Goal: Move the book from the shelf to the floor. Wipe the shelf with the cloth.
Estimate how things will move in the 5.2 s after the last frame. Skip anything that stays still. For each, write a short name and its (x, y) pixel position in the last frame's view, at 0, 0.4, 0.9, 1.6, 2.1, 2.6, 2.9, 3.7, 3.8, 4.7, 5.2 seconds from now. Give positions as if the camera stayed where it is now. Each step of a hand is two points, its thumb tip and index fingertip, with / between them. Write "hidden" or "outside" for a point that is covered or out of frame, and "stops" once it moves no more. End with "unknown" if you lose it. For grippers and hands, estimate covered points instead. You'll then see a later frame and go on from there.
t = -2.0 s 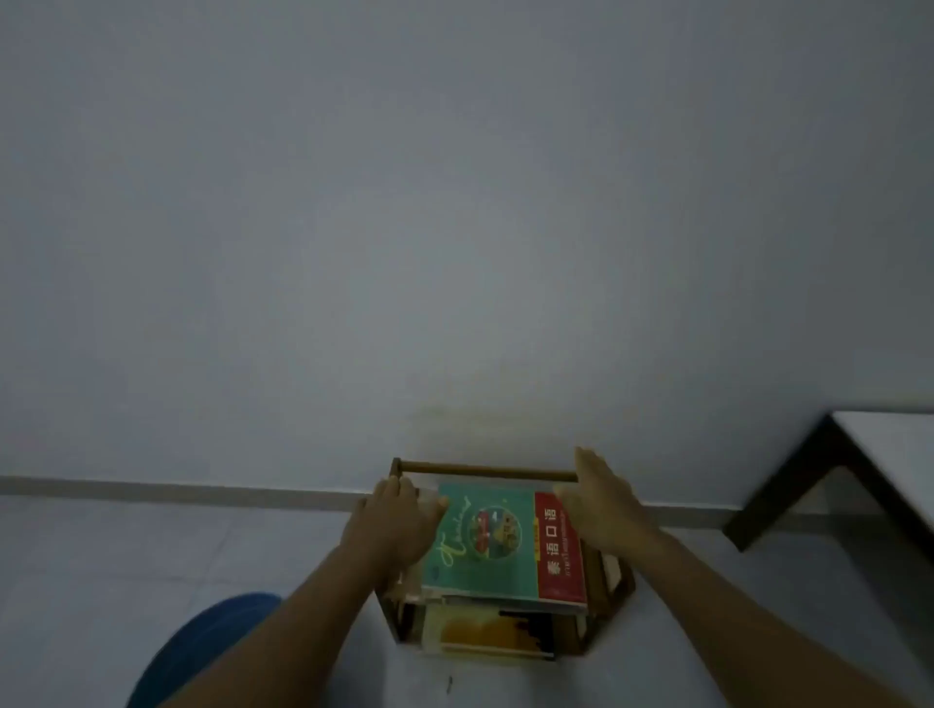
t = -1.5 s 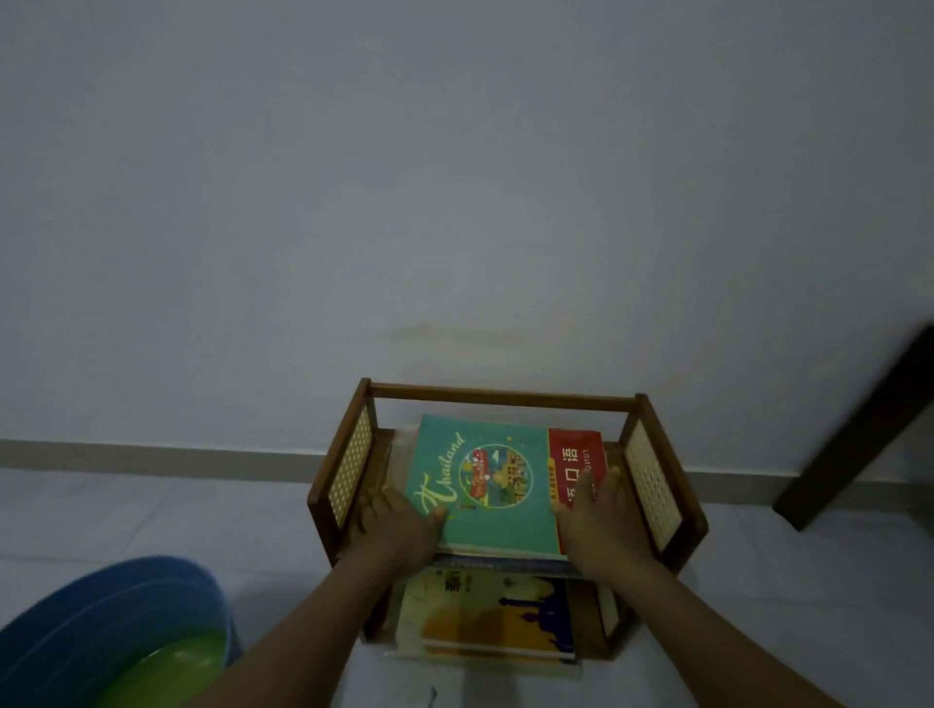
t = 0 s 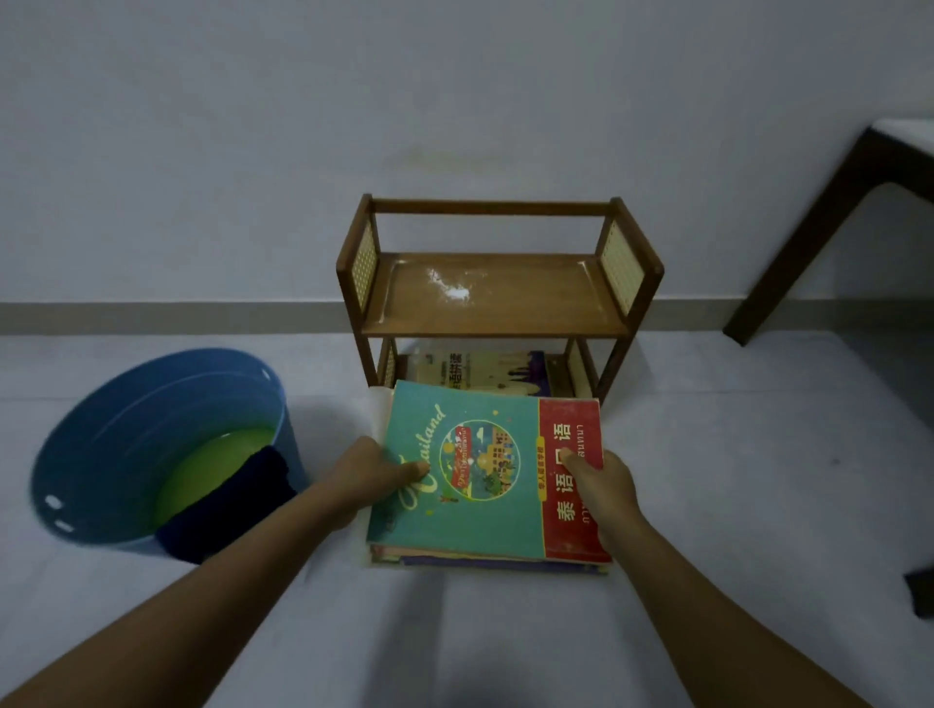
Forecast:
stack of books with teal and red cover: (490, 473) (476, 531) (476, 572) (476, 572) (476, 572) (476, 572) hidden hidden hidden hidden hidden
yellow and purple book: (476, 372) (476, 372) (481, 388) (484, 404) (486, 488) (480, 523) stops
dark blue cloth: (226, 507) (226, 507) (226, 507) (226, 507) (226, 507) (226, 507) (226, 507) (391, 333) (456, 295) (435, 297) (382, 298)
left hand: (428, 463)/(410, 470) (427, 528)/(417, 533) (439, 416)/(433, 417) (439, 401)/(443, 404) (429, 454)/(423, 486) (425, 466)/(392, 460) (317, 450)/(294, 418) (376, 321)/(375, 275) (401, 275)/(397, 230) (358, 252)/(368, 231) (361, 253)/(359, 228)
right hand: (564, 448)/(564, 454) (539, 507)/(545, 512) (534, 408)/(538, 396) (540, 388)/(549, 403) (562, 471)/(564, 487) (503, 470)/(524, 429) (363, 443)/(372, 382) (386, 350)/(378, 327) (458, 306)/(450, 277) (442, 308)/(435, 284) (376, 326)/(371, 291)

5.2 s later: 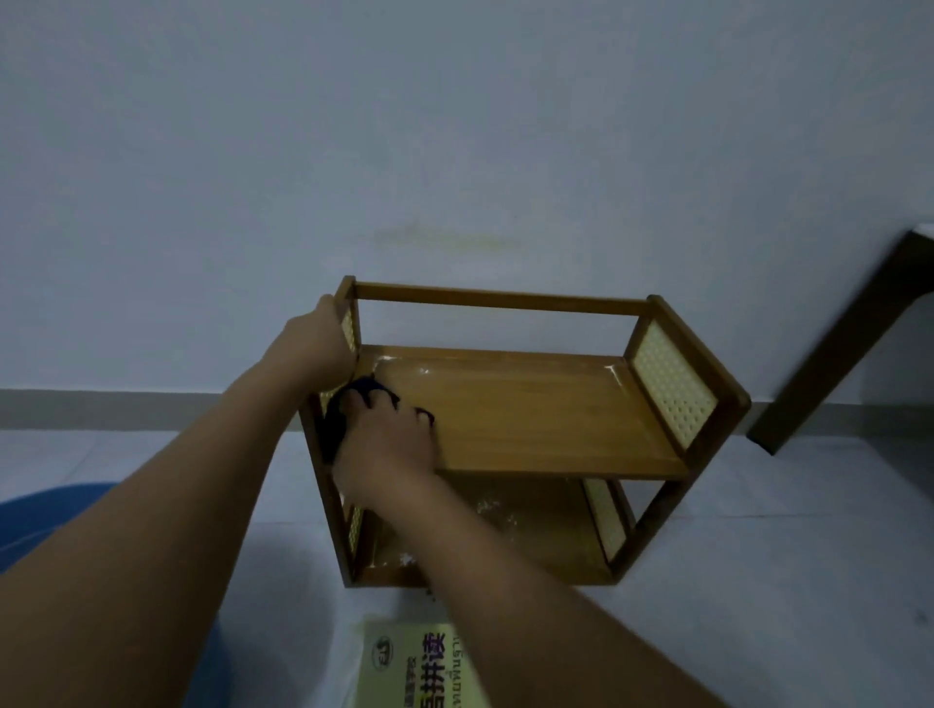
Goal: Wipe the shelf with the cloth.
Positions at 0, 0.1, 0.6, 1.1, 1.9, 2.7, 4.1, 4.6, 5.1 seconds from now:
dark blue cloth: (359, 400) (389, 417) (539, 353) (350, 430) (381, 384) (437, 372) (555, 485) (540, 504) (493, 521)
left hand: (336, 347)/(335, 312) (335, 345)/(336, 300) (341, 336)/(339, 301) (336, 340)/(334, 304) (357, 340)/(341, 284) (355, 334)/(343, 276) (368, 463)/(347, 434) (360, 514)/(353, 488) (351, 530)/(350, 503)
right hand: (349, 451)/(345, 398) (412, 452)/(398, 405) (526, 376)/(536, 349) (366, 462)/(344, 425) (390, 399)/(379, 365) (438, 383)/(432, 355) (583, 542)/(572, 482) (556, 537)/(549, 493) (511, 552)/(495, 511)

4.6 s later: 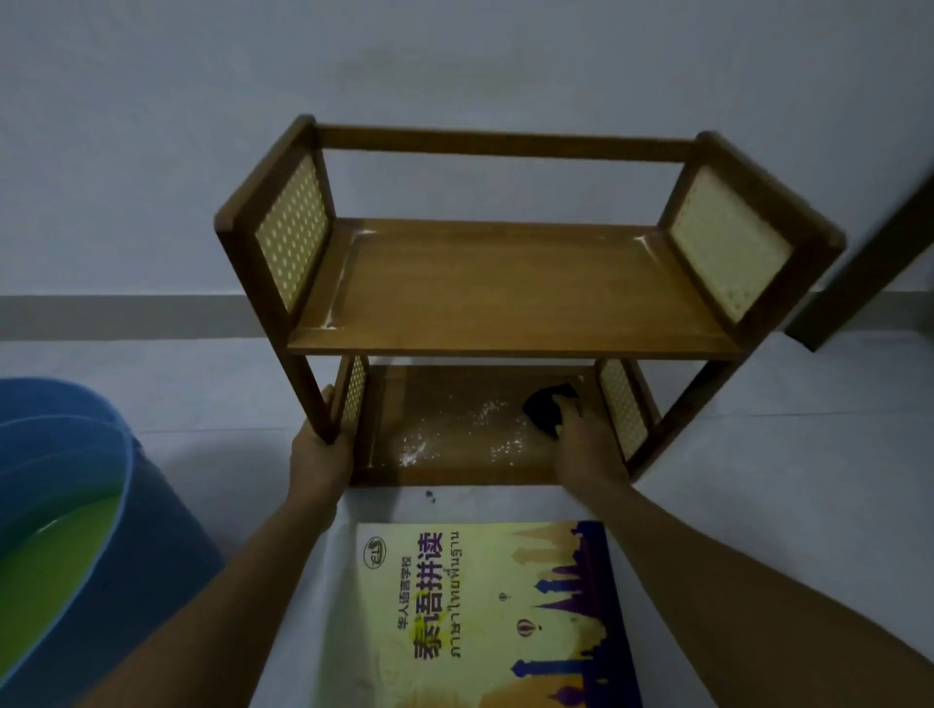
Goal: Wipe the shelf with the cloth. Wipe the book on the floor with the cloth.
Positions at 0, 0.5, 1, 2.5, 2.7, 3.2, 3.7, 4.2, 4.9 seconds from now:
dark blue cloth: (549, 409) (498, 430) (369, 444) (543, 436) (377, 443) (437, 384) (495, 449) (538, 483) (487, 562)
left hand: (346, 419)/(338, 394) (340, 437)/(339, 410) (346, 440)/(347, 411) (339, 447)/(339, 417) (346, 451)/(343, 421) (339, 449)/(345, 423) (340, 448)/(345, 425) (366, 496)/(332, 445) outside/(345, 590)
right hand: (566, 440)/(559, 396) (517, 457)/(500, 417) (381, 473)/(359, 444) (541, 468)/(539, 442) (358, 493)/(346, 458) (430, 408)/(432, 366) (516, 468)/(492, 456) (578, 513)/(546, 455) (502, 621)/(485, 536)

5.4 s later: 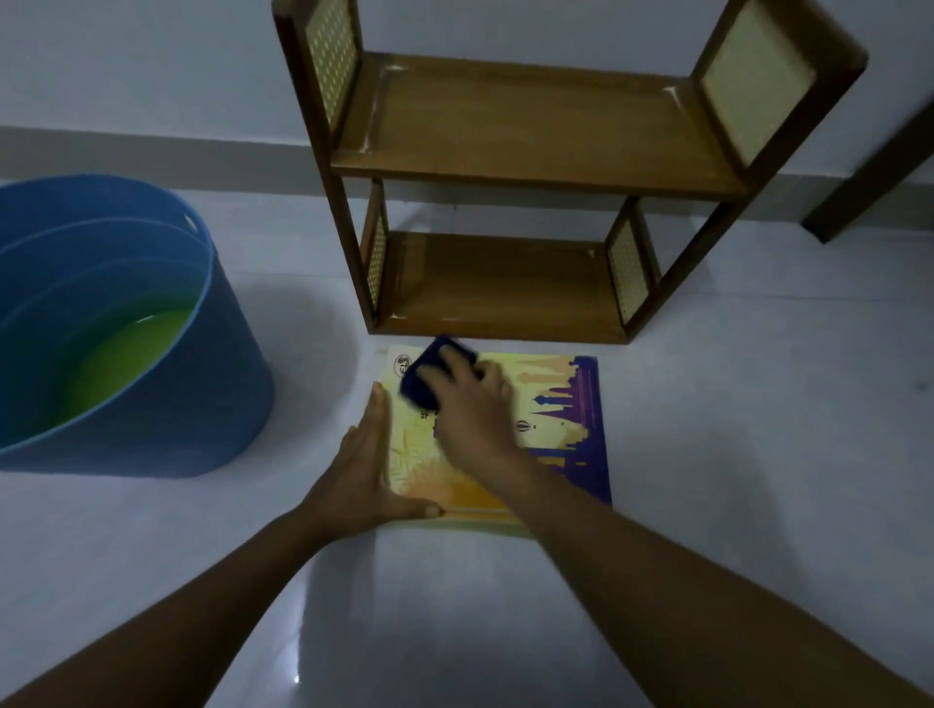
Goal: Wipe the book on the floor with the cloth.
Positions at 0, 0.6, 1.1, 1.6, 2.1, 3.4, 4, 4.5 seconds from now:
dark blue cloth: (436, 372) (401, 389) (499, 414) (508, 385) (557, 397) (678, 364) (513, 350) (607, 366)
left hand: (447, 504)/(386, 377) (446, 500)/(390, 381) (447, 508)/(389, 378) (447, 505)/(392, 378) (455, 518)/(416, 381) (442, 376)/(456, 400) (440, 442)/(425, 384) (439, 444)/(428, 387)
right hand: (446, 416)/(424, 361) (422, 412)/(389, 373) (519, 446)/(495, 404) (523, 417)/(507, 375) (577, 426)/(542, 387) (689, 375)/(681, 333) (532, 380)/(509, 341) (625, 393)/(617, 352)

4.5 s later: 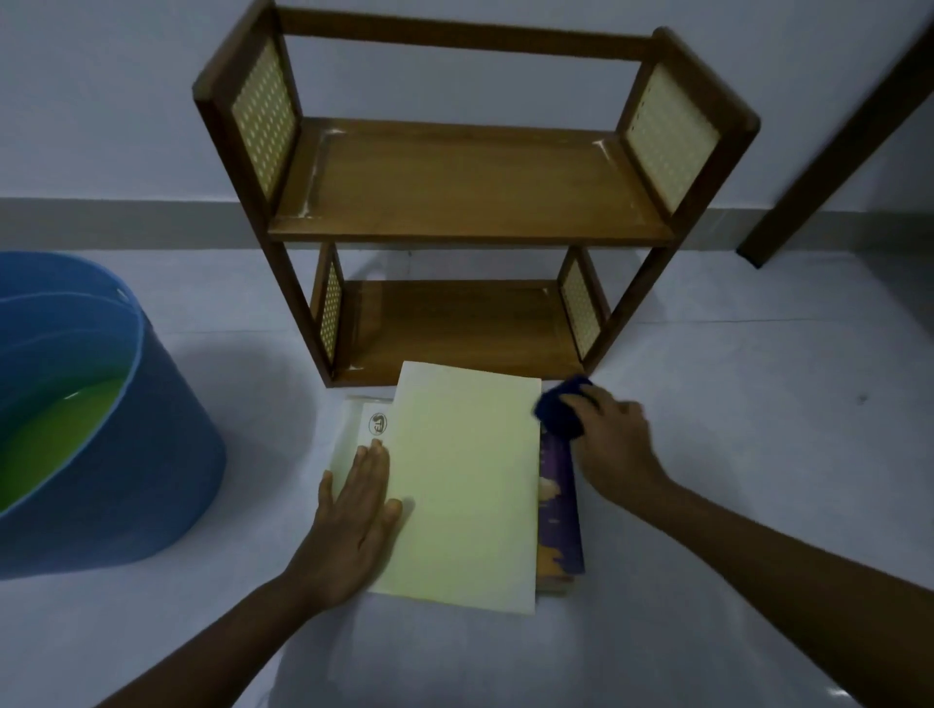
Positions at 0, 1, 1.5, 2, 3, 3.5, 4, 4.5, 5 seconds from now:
yellow and purple book: (460, 483) (446, 429) (488, 353) (507, 315) (732, 460) (718, 469) stops
dark blue cloth: (563, 406) (604, 465) (625, 497) (625, 497) (625, 497) (625, 497) (565, 416) (438, 418) (455, 530)
left hand: (395, 508)/(383, 445) (340, 451)/(354, 412) (393, 376)/(395, 363) (405, 347)/(404, 318) (671, 441)/(686, 441) (613, 435)/(601, 378) (386, 554)/(364, 434) (381, 567)/(350, 437) (379, 562)/(360, 445)
right hand: (583, 432)/(572, 390) (536, 462)/(503, 416) (606, 347)/(592, 297) (618, 318)/(620, 264) (790, 411)/(794, 365) (654, 441)/(665, 397) (587, 448)/(574, 402) (451, 446)/(432, 401) (472, 575)/(444, 527)

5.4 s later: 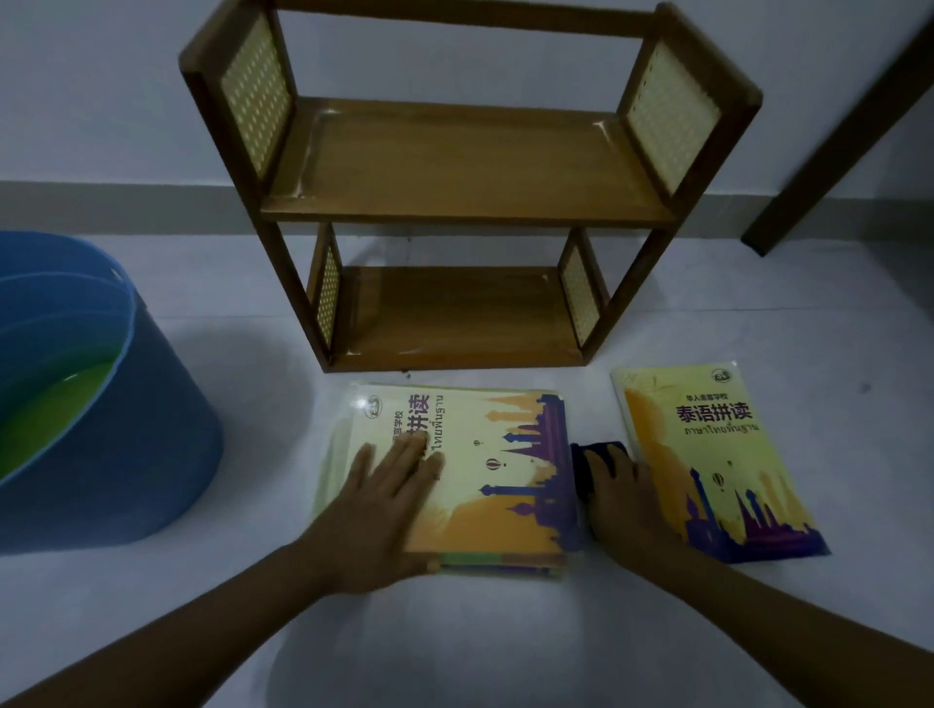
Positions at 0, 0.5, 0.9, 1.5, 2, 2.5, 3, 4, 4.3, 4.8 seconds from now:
yellow and purple book in plastic sleeve: (455, 470) (455, 470) (458, 468) (503, 390) (501, 385) (474, 452) (443, 477) stops
dark blue cloth: (595, 467) (598, 474) (605, 504) (605, 504) (605, 504) (605, 504) (605, 504) (365, 473) (546, 407) (612, 478)
left hand: (445, 559)/(434, 447) (451, 571)/(451, 476) (449, 549)/(447, 476) (472, 370)/(481, 363) (474, 308)/(489, 348) (413, 400)/(430, 430) (395, 481)/(356, 475) (380, 545)/(374, 410) stops
right hand: (598, 517)/(593, 470) (590, 503)/(588, 463) (557, 470)/(570, 495) (592, 456)/(584, 419) (604, 385)/(591, 368) (550, 366)/(550, 355) (566, 476)/(576, 424) (394, 505)/(354, 464) (563, 436)/(549, 393) (507, 576)/(468, 541)

